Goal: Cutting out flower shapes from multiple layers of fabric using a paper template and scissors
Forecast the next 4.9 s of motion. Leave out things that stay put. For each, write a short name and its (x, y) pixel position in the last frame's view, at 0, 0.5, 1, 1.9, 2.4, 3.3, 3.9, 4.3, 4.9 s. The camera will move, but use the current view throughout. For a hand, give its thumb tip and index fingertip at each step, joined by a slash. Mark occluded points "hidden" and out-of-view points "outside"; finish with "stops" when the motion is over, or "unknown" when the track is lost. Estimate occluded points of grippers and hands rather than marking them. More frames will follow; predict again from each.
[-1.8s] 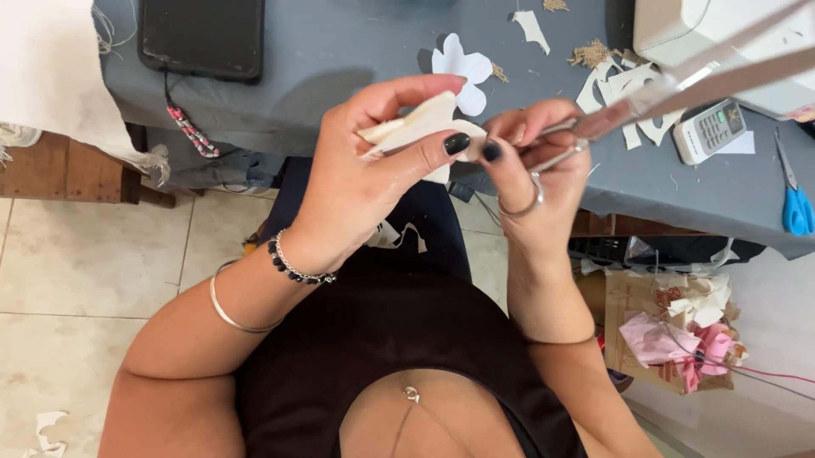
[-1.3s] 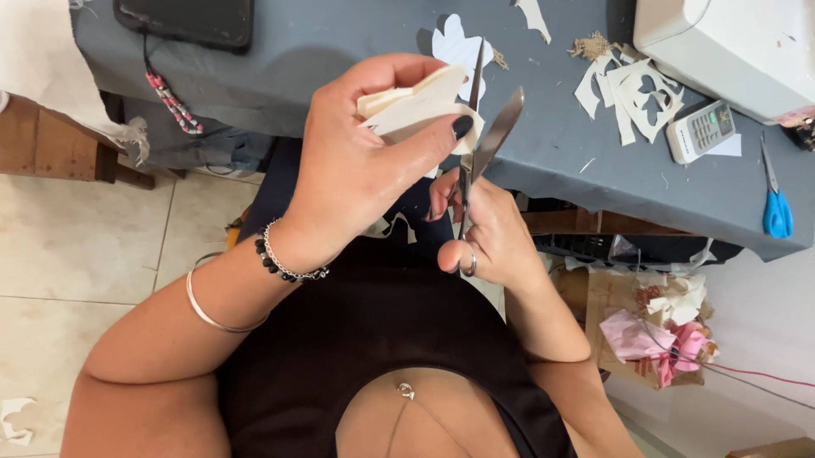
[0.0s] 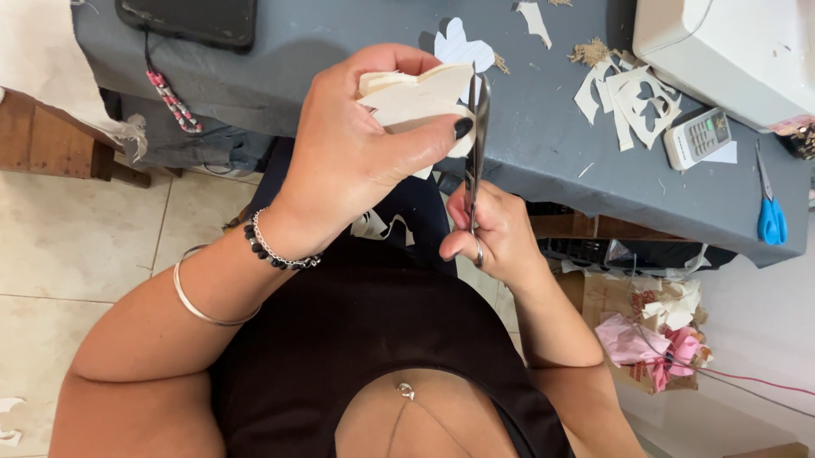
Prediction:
silver metal scissors: (474, 165) (474, 174) (473, 163) (569, 122) (557, 136) (457, 188) (459, 187) (459, 182) (485, 188)
stack of cream fabric flowers: (420, 104) (426, 118) (420, 104) (457, 190) (441, 207) (427, 176) stops
left hand: (449, 127)/(444, 90) (460, 133)/(449, 98) (445, 129)/(442, 92) (477, 200)/(487, 138) (479, 188)/(480, 184) (453, 151)/(452, 168) (453, 151)/(451, 165) (447, 148)/(443, 156) (449, 158)/(446, 170)
right hand: (449, 248)/(466, 225) (460, 256)/(455, 216) (453, 247)/(466, 220) (488, 184)/(496, 180) (482, 190)/(489, 189) (436, 262)/(436, 229) (440, 266)/(437, 228) (434, 256)/(442, 231) (461, 263)/(448, 232)

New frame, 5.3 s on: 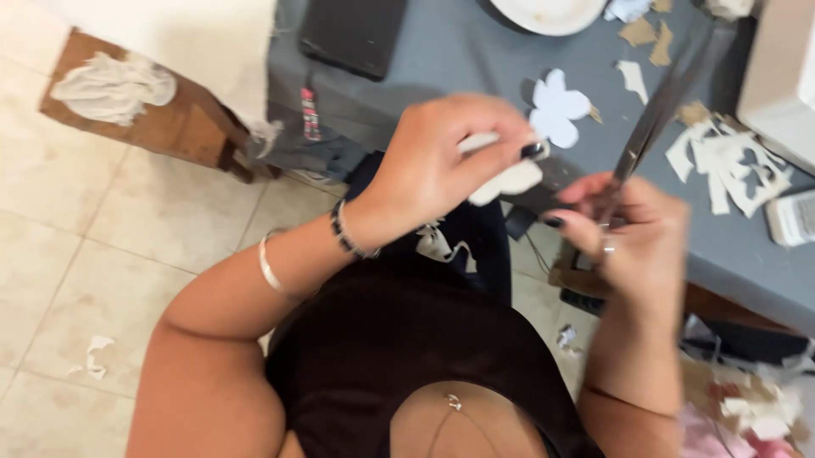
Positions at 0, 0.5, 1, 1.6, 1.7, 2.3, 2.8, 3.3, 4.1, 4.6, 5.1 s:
silver metal scissors: (633, 150) (669, 129) (670, 144) (670, 144) (670, 144) (670, 144) (670, 144) (670, 144) (670, 144) (677, 151) outside
stack of cream fabric flowers: (504, 168) (477, 75) (452, 50) (445, 64) (443, 67) (445, 58) (438, 91) stops
single cream fabric flower: hidden hidden hidden hidden hidden (461, 43) (486, 140) (554, 197) (534, 188) (506, 217) (491, 152)
left hand: (524, 142)/(534, 139) (482, 52)/outside (441, 85)/(411, 85) (426, 90)/(430, 88) (417, 86)/(427, 89) (451, 61)/(438, 69) (468, 144)/(485, 128) (521, 186)/(546, 131) (485, 203)/(518, 201) (465, 221)/(493, 218) (450, 173)/(476, 157)
right hand: (555, 218)/(571, 204) (684, 198)/(701, 152) (649, 285)/(619, 279) (460, 112)/(459, 94) (458, 110)/(458, 96) (468, 75)/(473, 74) (482, 217)/(494, 210) (569, 212)/(572, 203) (702, 196)/(705, 164) (702, 201)/(708, 154) (797, 207)/outside

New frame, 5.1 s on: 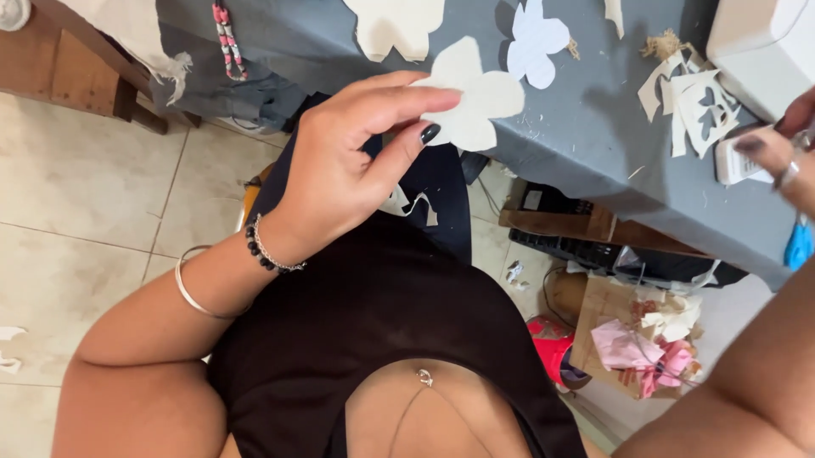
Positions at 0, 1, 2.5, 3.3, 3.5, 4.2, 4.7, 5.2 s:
silver metal scissors: (802, 140) (491, 172) (497, 163) (501, 146) (502, 146) (496, 210) (495, 176) (495, 172)
single cream fabric flower: (467, 94) (588, 62) (587, 83) (586, 79) (587, 79) (537, 39) (536, 94) (545, 111)
left hand: (416, 122)/(450, 101) (497, 171)/(550, 88) (505, 194)/(546, 111) (504, 190)/(544, 106) (504, 189)/(544, 107) (501, 109)/(517, 44) (499, 138)/(530, 100) (490, 145)/(534, 109)
right hand: (743, 144)/(771, 129) (495, 259)/(459, 211) (484, 245)/(463, 195) (475, 238)/(469, 211) (474, 236)/(468, 209) (509, 287)/(483, 247) (497, 260)/(475, 221) (497, 257)/(474, 219)

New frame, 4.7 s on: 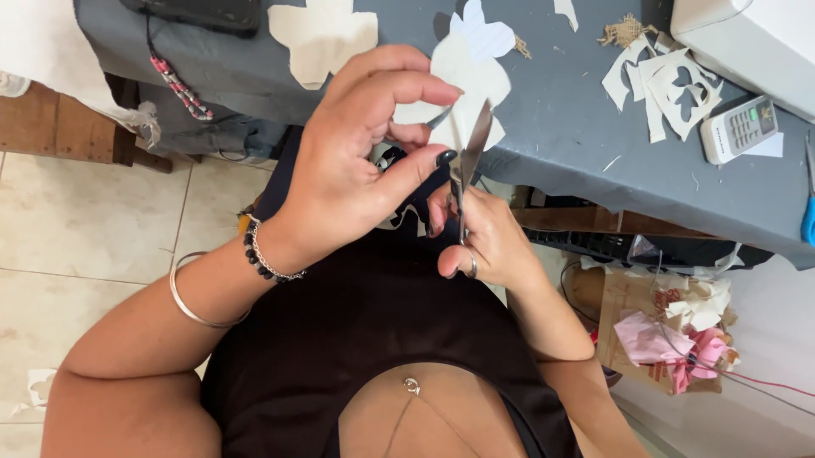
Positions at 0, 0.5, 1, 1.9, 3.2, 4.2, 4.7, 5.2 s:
silver metal scissors: (458, 181) (457, 176) (462, 172) (464, 167) (793, 168) (536, 213) (536, 190) (526, 186)
single cream fabric flower: (461, 97) (471, 113) (468, 102) (461, 95) (682, 110) (567, 75) (554, 124) (544, 121)
left hand: (435, 144)/(453, 104) (426, 152)/(457, 112) (425, 147)/(454, 103) (424, 147)/(449, 98) (561, 118)/(599, 73) (534, 111)/(533, 77) (519, 147)/(523, 107) (509, 149)/(512, 115)
right hand: (454, 267)/(442, 227) (453, 264)/(440, 226) (448, 258)/(450, 228) (445, 257)/(452, 232) (704, 133)/(715, 156) (534, 290)/(503, 244) (533, 269)/(509, 237) (529, 264)/(502, 236)

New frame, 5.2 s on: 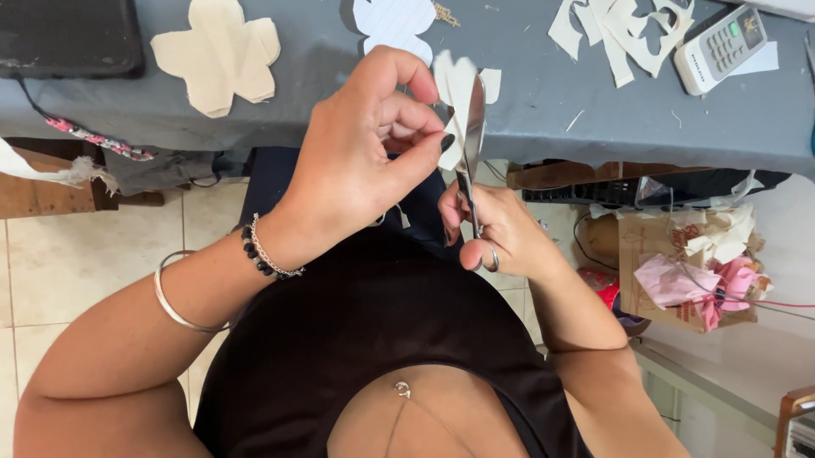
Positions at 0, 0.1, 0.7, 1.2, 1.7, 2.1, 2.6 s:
silver metal scissors: (467, 172) (465, 168) (453, 162) (447, 163) (465, 145) (526, 109) (527, 107)
single cream fabric flower: (458, 104) (453, 102) (436, 101) (427, 101) (459, 80) (543, 24) (521, 64)
left hand: (430, 141)/(421, 106) (429, 138)/(418, 103) (415, 132)/(405, 86) (402, 87)/(370, 56) (433, 57)/(406, 27) (524, 51)/outside (499, 54)/outside
right hand: (476, 258)/(460, 226) (472, 252)/(460, 224) (452, 243)/(456, 220) (440, 244)/(455, 221) (455, 230)/(466, 209) (501, 191)/(512, 183) (518, 195)/(525, 189)

